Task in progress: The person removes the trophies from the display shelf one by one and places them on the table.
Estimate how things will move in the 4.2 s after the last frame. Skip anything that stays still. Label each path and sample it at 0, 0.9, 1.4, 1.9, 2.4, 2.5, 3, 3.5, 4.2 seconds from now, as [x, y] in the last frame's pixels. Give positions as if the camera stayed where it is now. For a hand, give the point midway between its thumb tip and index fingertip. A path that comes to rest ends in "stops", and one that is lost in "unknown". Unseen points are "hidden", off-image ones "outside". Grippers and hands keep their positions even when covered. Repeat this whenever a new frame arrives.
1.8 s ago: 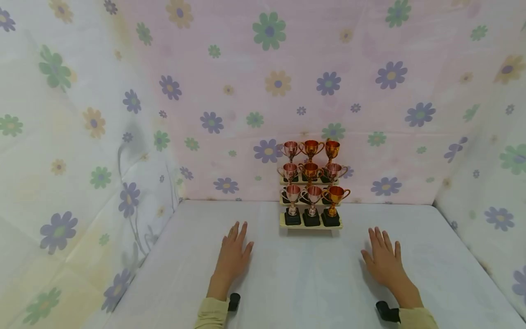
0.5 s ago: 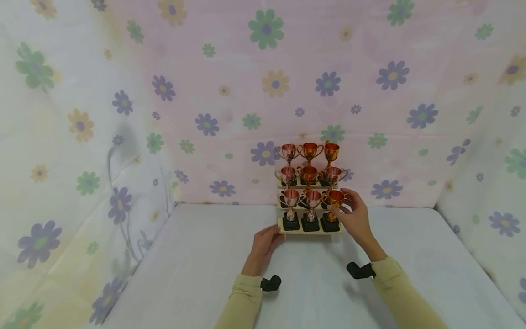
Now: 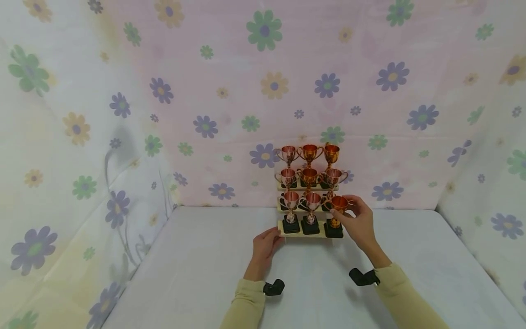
small gold trophy: [336, 217] [371, 221] [360, 205] stops
right hand: [331, 202] [370, 212] [357, 194] [355, 189] [355, 193] [355, 193] [356, 211] [338, 221] [308, 199]

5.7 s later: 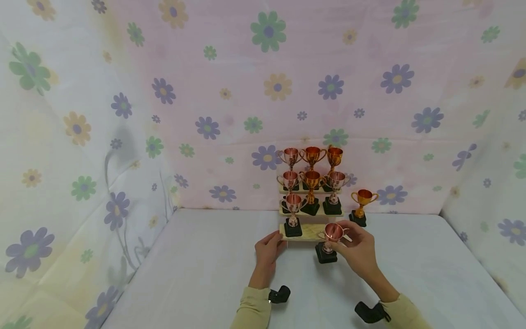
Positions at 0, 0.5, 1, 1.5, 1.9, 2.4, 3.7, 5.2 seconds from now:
small rose-bronze trophy: [330, 243] [374, 254] [394, 239] [390, 217] [387, 213] stops
right hand: [326, 233] [372, 245] [393, 229] [389, 205] [387, 201] [385, 200] [346, 229] [288, 202]

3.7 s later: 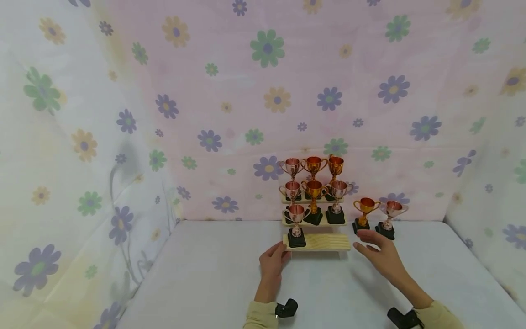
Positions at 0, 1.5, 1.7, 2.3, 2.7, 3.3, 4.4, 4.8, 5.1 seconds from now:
small rose-bronze trophy: [297, 225] [296, 225] [297, 225] [299, 233] [309, 245] [350, 260] [415, 240] [419, 229] [416, 226]
right hand: [350, 237] [290, 211] [290, 212] [293, 223] [304, 236] [347, 250] [415, 227] [417, 218] [413, 214]

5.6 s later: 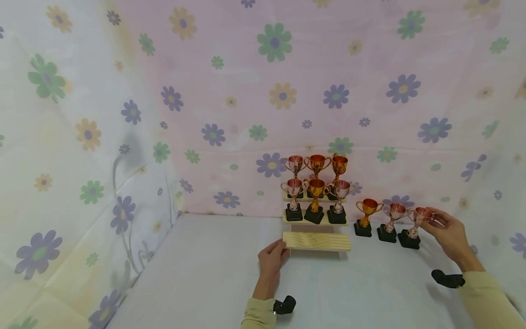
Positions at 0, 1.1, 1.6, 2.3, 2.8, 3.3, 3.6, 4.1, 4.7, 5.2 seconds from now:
right hand: [413, 215] [412, 223] [411, 245] [370, 225] [354, 199] [340, 192] [335, 192] [334, 191] [337, 192] [344, 194]

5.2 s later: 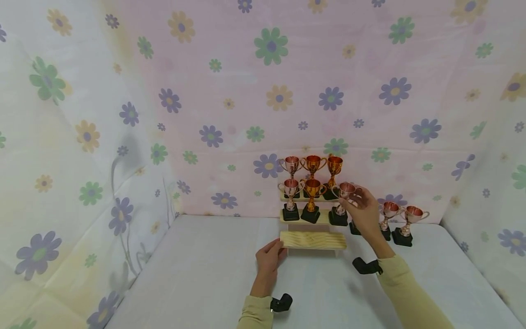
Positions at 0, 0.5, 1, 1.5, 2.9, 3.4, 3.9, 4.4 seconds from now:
small rose-bronze trophy: [342, 204] [351, 213] [363, 221] [369, 229] [366, 230] [369, 226] stops
right hand: [339, 193] [348, 201] [360, 210] [366, 218] [363, 223] [369, 242] [340, 233] [321, 198]

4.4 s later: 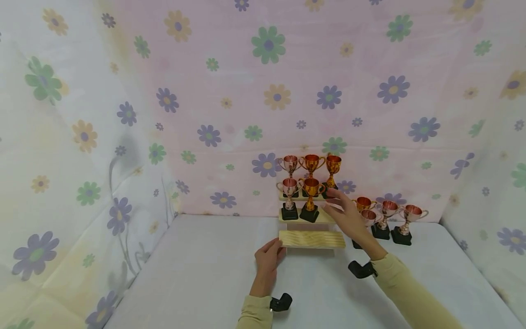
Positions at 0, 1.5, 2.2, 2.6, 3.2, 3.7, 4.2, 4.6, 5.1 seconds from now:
small gold trophy: [310, 200] [312, 200] [320, 201] [329, 209] [363, 244] [391, 243] [391, 238] stops
right hand: [319, 197] [305, 185] [315, 188] [324, 196] [362, 232] [390, 230] [389, 226] [389, 224] [388, 236]

